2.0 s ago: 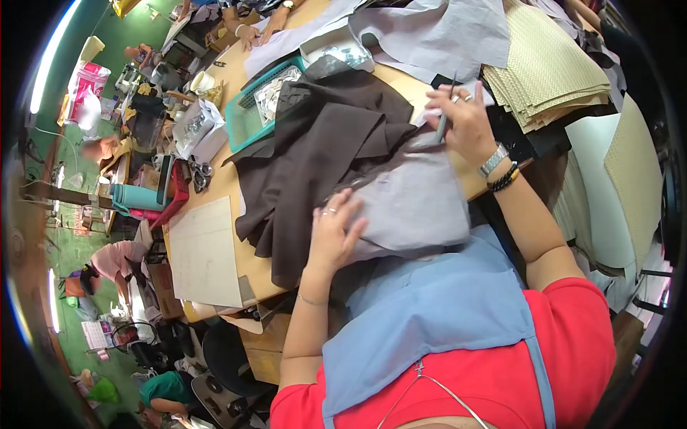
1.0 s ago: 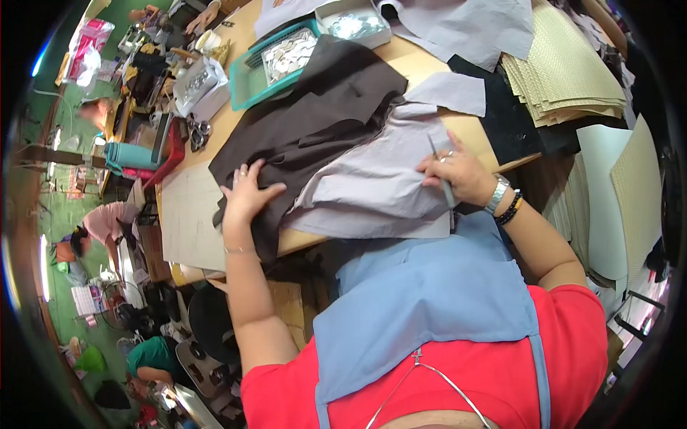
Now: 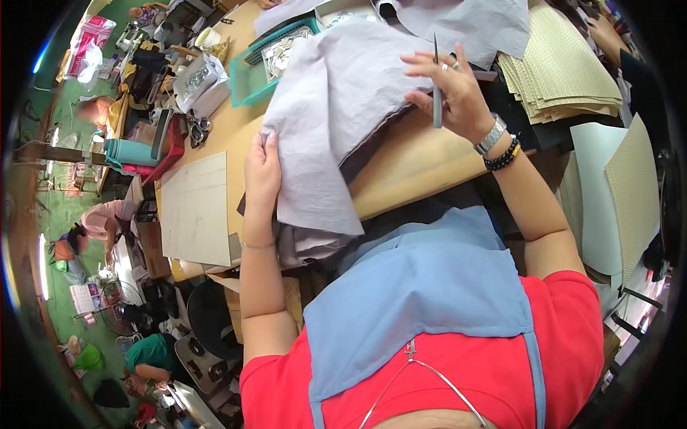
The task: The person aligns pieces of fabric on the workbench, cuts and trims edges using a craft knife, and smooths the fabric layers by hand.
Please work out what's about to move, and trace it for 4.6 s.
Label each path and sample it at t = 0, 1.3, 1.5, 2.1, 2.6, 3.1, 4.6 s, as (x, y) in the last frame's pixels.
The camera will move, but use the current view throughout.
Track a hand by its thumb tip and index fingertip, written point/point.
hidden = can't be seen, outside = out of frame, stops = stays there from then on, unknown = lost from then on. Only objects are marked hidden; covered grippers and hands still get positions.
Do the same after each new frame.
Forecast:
dark brown and pale lilac sewn fabric piece: (327, 129) (353, 156) (323, 162) (296, 178) (335, 174) (325, 159) (327, 168)
grey craft knife: (437, 94) (465, 101) (459, 89) (391, 69) (434, 81) (421, 99) (432, 104)
left hand: (273, 136)/(280, 136) (364, 178)/(332, 139) (281, 167)/(297, 142) (320, 143)/(314, 134) (377, 102)/(354, 82) (373, 95)/(367, 83) (364, 108)/(375, 114)
right hand: (407, 98)/(410, 73) (440, 103)/(450, 82) (436, 91)/(443, 72) (380, 71)/(388, 65) (411, 79)/(423, 78) (395, 99)/(396, 82) (404, 100)/(405, 90)

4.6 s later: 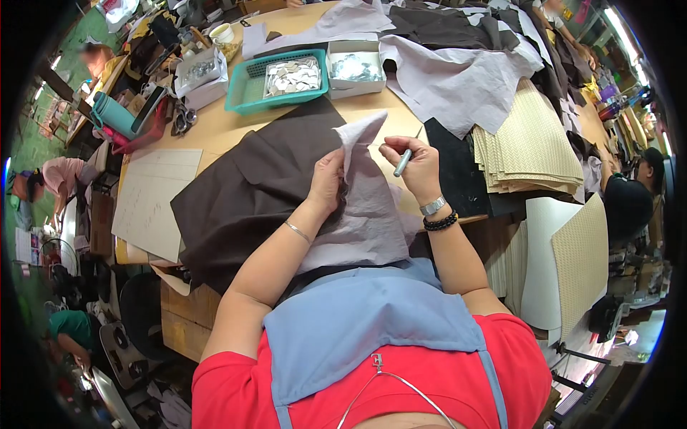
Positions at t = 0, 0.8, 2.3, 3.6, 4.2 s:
dark brown and pale lilac sewn fabric piece: (295, 193) (295, 190) (302, 196) (183, 148) (268, 195)
grey craft knife: (405, 159) (389, 170) (420, 108) (320, 108) (422, 166)
left hand: (344, 148)/(352, 156) (340, 150)/(361, 149) (351, 135)/(352, 129) (176, 93)/(185, 84) (347, 167)/(333, 162)
right hand: (382, 149)/(384, 141) (369, 160)/(370, 151) (389, 98)/(378, 89) (289, 104)/(287, 94) (400, 155)/(402, 143)

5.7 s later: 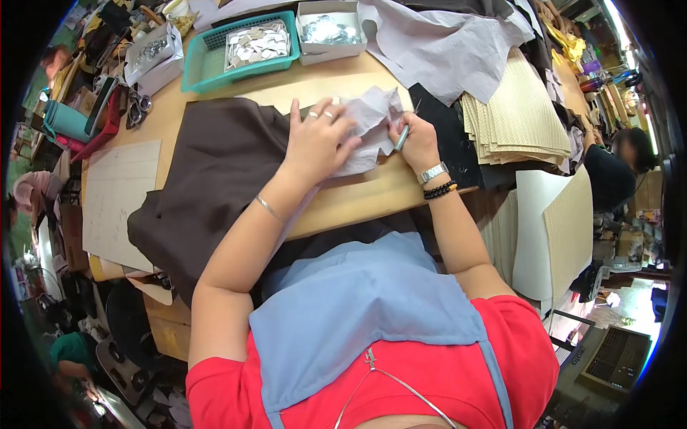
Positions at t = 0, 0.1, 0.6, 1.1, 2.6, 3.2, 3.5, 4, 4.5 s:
dark brown and pale lilac sewn fabric piece: (247, 166) (248, 172) (248, 179) stops
grey craft knife: (404, 135) (407, 139) (391, 163) (387, 182) (378, 203) (382, 131) (377, 134) (377, 136) (374, 139)
left hand: (352, 140)/(349, 118) (349, 160)/(341, 135) (351, 168)/(338, 135) (342, 149)/(318, 128) (347, 168)/(329, 128) unknown
right hand: (389, 124)/(404, 131) (395, 135)/(404, 138) (372, 161)/(381, 148) (367, 178)/(366, 162) (357, 200)/(362, 189) (360, 144)/(358, 137) (358, 148)/(356, 141) stops

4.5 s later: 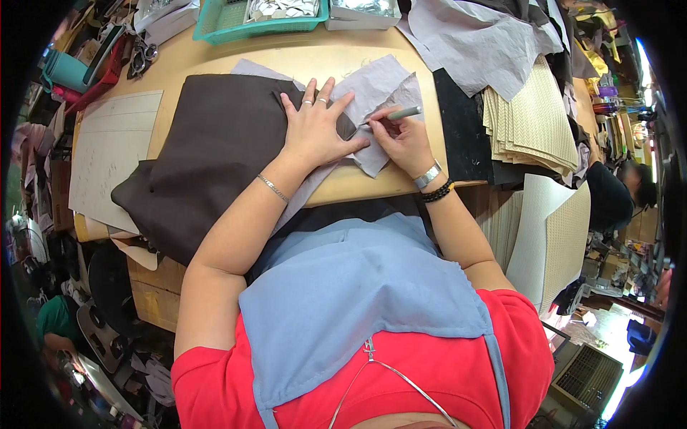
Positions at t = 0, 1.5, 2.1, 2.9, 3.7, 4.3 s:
dark brown and pale lilac sewn fabric piece: (252, 142) (253, 142) (258, 140) (265, 134) (263, 134) hidden
grey craft knife: (396, 115) (406, 111) (410, 102) (441, 90) (424, 87) (435, 76)
left hand: (365, 145)/(349, 95) (364, 145)/(349, 95) (366, 145)/(375, 114) stops
right hand: (373, 125)/(373, 118) (380, 117)/(381, 111) (390, 108)/(394, 103) (416, 89)/(417, 87) (407, 93)/(410, 87) (417, 79)/(419, 77)

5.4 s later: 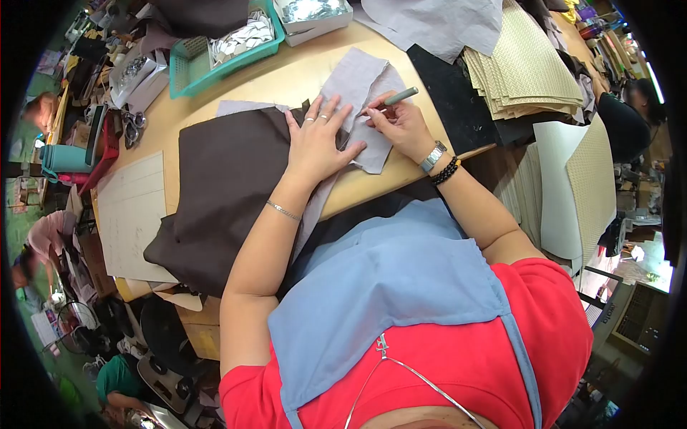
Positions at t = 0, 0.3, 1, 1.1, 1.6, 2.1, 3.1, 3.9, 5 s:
dark brown and pale lilac sewn fabric piece: (261, 163) (260, 163) (260, 164) (260, 165) (257, 166) (257, 166) (256, 168) (256, 173) (252, 183)
grey craft knife: (393, 100) (393, 101) (385, 112) (386, 112) (381, 110) (382, 109) (373, 118) (411, 101) (380, 121)
left hand: (361, 147)/(347, 108) (361, 147)/(347, 107) (359, 147)/(348, 111) (358, 147)/(345, 122) (341, 143)/(335, 135) (343, 153)/(336, 150) (352, 159)/(342, 121) (347, 157)/(335, 150) (343, 167)/(330, 161)
right hand: (370, 113)/(369, 108) (369, 114)/(368, 108) (363, 126)/(359, 122) (361, 127)/(358, 122) (359, 127)/(358, 123) (359, 127)/(358, 122) (351, 140)/(349, 138) (383, 115)/(379, 110) (355, 136)/(356, 131)

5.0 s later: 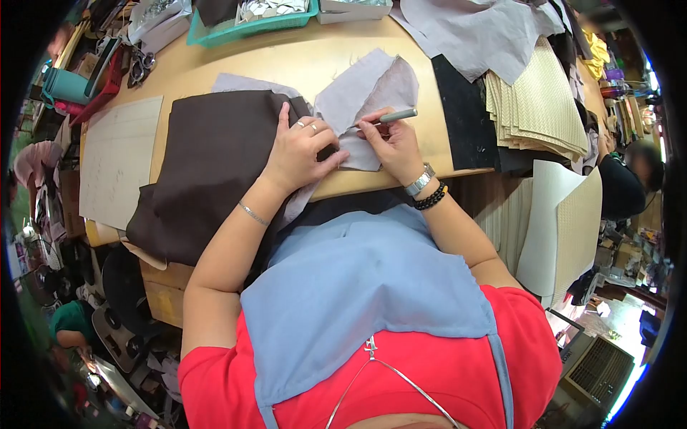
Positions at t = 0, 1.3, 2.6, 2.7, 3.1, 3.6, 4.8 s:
dark brown and pale lilac sewn fabric piece: (247, 148) (242, 152) (243, 152) (243, 151) (242, 147) (241, 150) (262, 140)
grey craft knife: (391, 117) (386, 118) (390, 111) (390, 110) (383, 119) (367, 128) hidden
left hand: (343, 153)/(331, 144) (339, 153)/(332, 127) (340, 154)/(328, 139) (338, 153)/(322, 147) (339, 157)/(328, 151) (337, 157)/(325, 150) (378, 129)/(361, 79)
right hand: (363, 125)/(364, 121) (361, 127)/(361, 124) (363, 119)/(363, 119) (364, 121)/(363, 120) (356, 133)/(356, 129) (346, 144)/(347, 140) (417, 92)/(425, 74)

